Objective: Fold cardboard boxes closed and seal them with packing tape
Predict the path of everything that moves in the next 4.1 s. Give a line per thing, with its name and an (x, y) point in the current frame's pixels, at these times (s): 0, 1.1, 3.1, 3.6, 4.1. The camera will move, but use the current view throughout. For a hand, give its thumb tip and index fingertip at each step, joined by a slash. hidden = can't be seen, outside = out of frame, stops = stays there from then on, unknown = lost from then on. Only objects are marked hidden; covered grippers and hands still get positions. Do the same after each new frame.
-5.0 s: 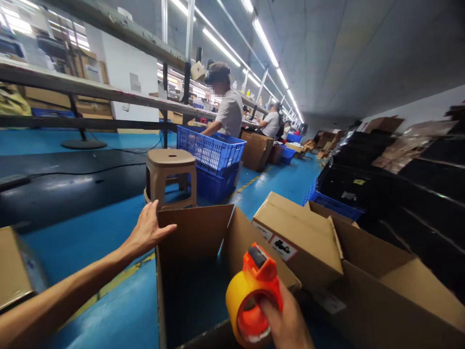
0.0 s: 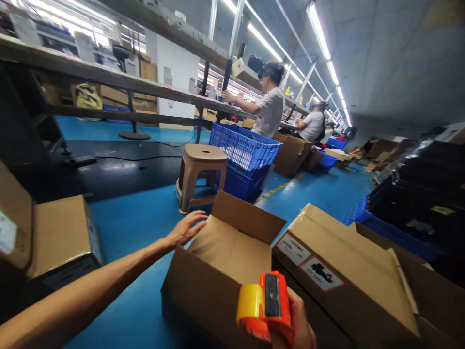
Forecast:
orange packing tape dispenser: (266, 306) hidden (247, 297) (237, 294) (235, 295)
brown cardboard box: (225, 262) (224, 296) (234, 328) (225, 332) (225, 332)
left hand: (207, 225)/(212, 226) (195, 282)/(191, 268) unknown

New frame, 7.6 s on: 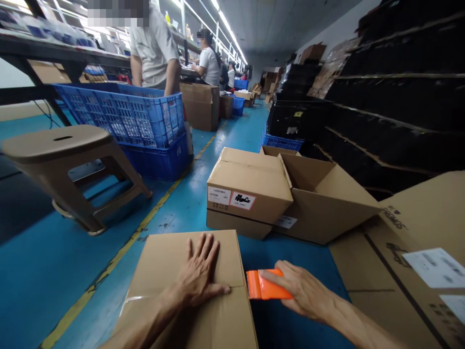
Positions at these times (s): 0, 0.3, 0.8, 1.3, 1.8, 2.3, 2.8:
orange packing tape dispenser: (267, 284) (283, 287) (254, 286) (251, 294) (254, 285) (220, 278) (174, 317)
brown cardboard box: (189, 291) (190, 289) (193, 284) (195, 278) (197, 272) (179, 299) (183, 304)
left hand: (228, 290)/(217, 241) (225, 287)/(219, 240) (223, 282)/(219, 240) (225, 279)/(216, 240) (224, 278)/(217, 240) (135, 284)/(127, 271) (129, 297)/(140, 288)
right hand: (286, 291)/(259, 271) (301, 299)/(274, 276) (260, 286)/(254, 280) (263, 302)/(258, 296) (259, 279)/(259, 275) (231, 297)/(225, 267) (192, 331)/(173, 299)

